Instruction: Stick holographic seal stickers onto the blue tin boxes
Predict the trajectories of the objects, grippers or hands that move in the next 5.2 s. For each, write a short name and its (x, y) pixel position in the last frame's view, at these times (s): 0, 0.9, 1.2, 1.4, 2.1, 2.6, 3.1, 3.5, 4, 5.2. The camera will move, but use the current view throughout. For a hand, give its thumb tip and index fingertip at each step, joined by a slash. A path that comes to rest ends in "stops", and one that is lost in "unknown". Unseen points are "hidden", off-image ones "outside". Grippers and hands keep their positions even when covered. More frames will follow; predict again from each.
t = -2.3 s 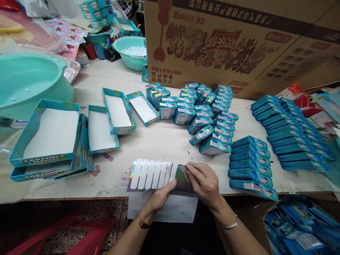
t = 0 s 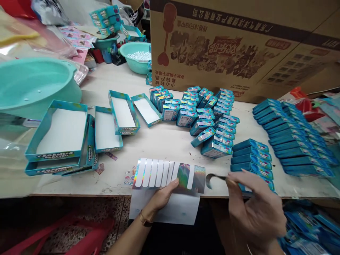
holographic sticker sheet: (166, 187) (163, 189) (162, 188) (162, 188) (162, 188) (162, 189) (167, 180) stops
holographic seal sticker: (215, 177) (173, 154) (172, 158) (172, 159) (176, 151) (174, 153) (269, 142) (297, 152) (277, 156) (279, 172)
holographic seal sticker: hidden hidden hidden hidden hidden (182, 175) (244, 178) (270, 183) (258, 176) (253, 178)
left hand: (176, 179)/(180, 170) (179, 181)/(182, 168) (180, 181)/(181, 166) (180, 181)/(180, 165) (180, 181)/(181, 167) (179, 181)/(182, 169) (199, 192)/(204, 184) (265, 175)/(252, 182) (249, 168)/(246, 176) (284, 159)/(266, 168)
right hand: (223, 179)/(222, 174) (185, 173)/(193, 156) (186, 175)/(192, 160) (186, 176)/(193, 161) (186, 170)/(191, 156) (188, 171)/(190, 158) (267, 181)/outside (296, 181)/outside (278, 177)/(324, 164) (307, 185)/(315, 169)

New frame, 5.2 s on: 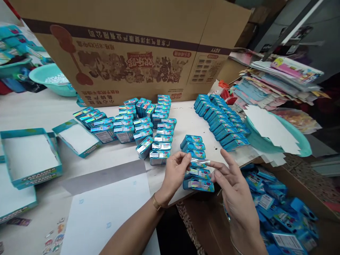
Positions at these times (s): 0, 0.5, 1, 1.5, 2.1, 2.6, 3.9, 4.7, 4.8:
holographic sticker sheet: (109, 211) (109, 211) (109, 211) (109, 211) (105, 233) (107, 234) (109, 200) stops
holographic seal sticker: (199, 163) (192, 161) stops
holographic seal sticker: hidden hidden hidden hidden hidden (133, 190) (189, 158) (190, 155) (190, 155)
left hand: (194, 152)/(190, 163) (185, 154)/(186, 161) (185, 156)/(184, 160) (166, 186)/(165, 180) (100, 202)/(116, 190) (110, 205)/(117, 195) (179, 152)/(179, 163) (183, 151)/(183, 155) (183, 151)/(183, 156)
right hand: (214, 168)/(220, 150) (201, 159)/(211, 145) (199, 159)/(202, 145) (208, 161)/(212, 145) (116, 212)/(116, 210) (118, 187)/(118, 187) (195, 152)/(194, 157) (198, 150)/(195, 153) (198, 150)/(196, 152)

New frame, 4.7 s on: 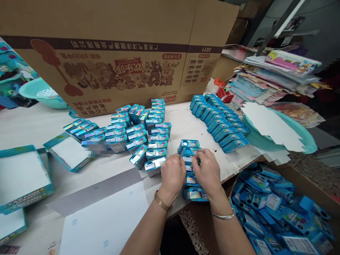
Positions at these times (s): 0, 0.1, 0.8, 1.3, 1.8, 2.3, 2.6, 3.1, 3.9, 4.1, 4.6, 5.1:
holographic sticker sheet: (104, 216) (104, 216) (104, 216) outside (108, 246) (112, 240) (111, 240) (118, 236) (115, 239) stops
holographic seal sticker: (189, 160) (188, 160) (194, 155) stops
holographic seal sticker: hidden hidden hidden hidden hidden (135, 212) (135, 213) (140, 210) (143, 189) (137, 188) (139, 194) (135, 196)
holographic seal sticker: hidden hidden hidden hidden hidden hidden hidden hidden hidden hidden (108, 252) outside
left hand: (179, 158)/(180, 162) (180, 158)/(180, 163) (131, 208)/(138, 201) (119, 224)/(133, 208) (128, 218)/(135, 200) (131, 210)/(138, 196) (129, 213)/(138, 199) (132, 215)/(141, 202) (130, 222)/(144, 205) (129, 222)/(143, 204) (130, 220)/(141, 205) (132, 217)/(141, 204)
right hand: (195, 156)/(192, 160) (195, 156)/(193, 158) (147, 176)/(142, 163) (131, 234)/(125, 232) (136, 200)/(133, 197) (141, 202)/(139, 197) (143, 205)/(139, 206) (147, 207)/(138, 187) (152, 206)/(144, 186) (151, 209)/(138, 192) (150, 212)/(140, 197) (149, 211)/(134, 200)

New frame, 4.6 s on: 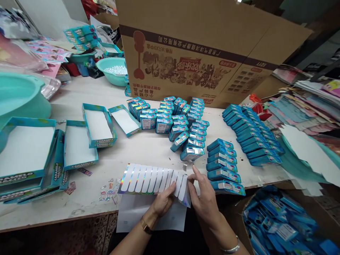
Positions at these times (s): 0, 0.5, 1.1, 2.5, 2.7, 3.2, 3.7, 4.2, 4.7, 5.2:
holographic sticker sheet: (153, 193) (153, 194) (110, 172) (123, 157) stops
holographic seal sticker: (188, 165) (191, 163) (269, 129) (235, 131) (240, 130) (259, 135) (246, 136) (229, 137) (222, 140) (223, 141)
holographic seal sticker: (183, 187) (190, 189) (251, 171) (236, 145) (238, 148) stops
left hand: (175, 182)/(180, 176) (175, 181)/(179, 176) (150, 147)/(165, 153) (219, 144)/(215, 149) (214, 149)/(211, 152) (232, 121)/(229, 131) (240, 134)/(236, 137) (220, 130)/(221, 130) (215, 135)/(215, 131) (212, 141)/(213, 139)
right hand: (192, 182)/(194, 166) (196, 179)/(197, 163) (259, 164)/(296, 141) (233, 148)/(242, 132) (234, 149)/(243, 132) (263, 146)/(259, 134) (269, 144)/(253, 138) (239, 135)/(237, 139) (230, 142)/(229, 146) (229, 143)/(230, 140)

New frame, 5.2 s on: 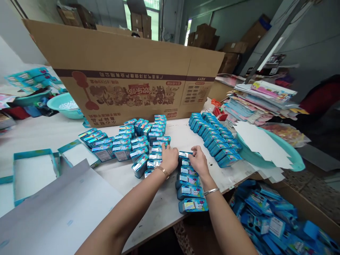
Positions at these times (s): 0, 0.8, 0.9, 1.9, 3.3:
row of blue tin boxes: (189, 181) (186, 174) (184, 166) (179, 152) (179, 152)
row of blue tin boxes: (222, 150) (222, 150) (222, 150) (221, 151) (224, 158)
left hand: (175, 156)/(177, 153) (192, 151)/(186, 150) (188, 143)/(184, 143) (218, 139)/(212, 132) (221, 169)/(201, 149)
right hand: (189, 154)/(190, 151) (179, 194)/(189, 178) (178, 182)/(186, 168) (225, 164)/(229, 156) (252, 159)/(242, 155)

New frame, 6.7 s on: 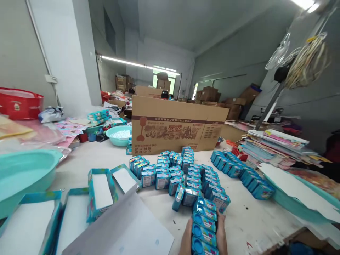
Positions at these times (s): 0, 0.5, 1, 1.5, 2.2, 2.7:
row of blue tin boxes: (205, 228) (189, 248) (175, 205) (175, 205) hidden hidden
small bunch of blue tin boxes: (188, 151) (188, 151) (188, 151) (186, 152) (214, 169) (224, 183)
blue tin box: hidden hidden hidden (186, 147) (186, 147) (207, 160)
left hand: (202, 241)/(194, 219) (184, 243)/(181, 228) unknown
right hand: (221, 214)/(212, 208) (203, 211)/(193, 206) (197, 158)/(193, 147) (191, 163)/(182, 152) (222, 173)/(211, 165) (236, 185)/(219, 176)

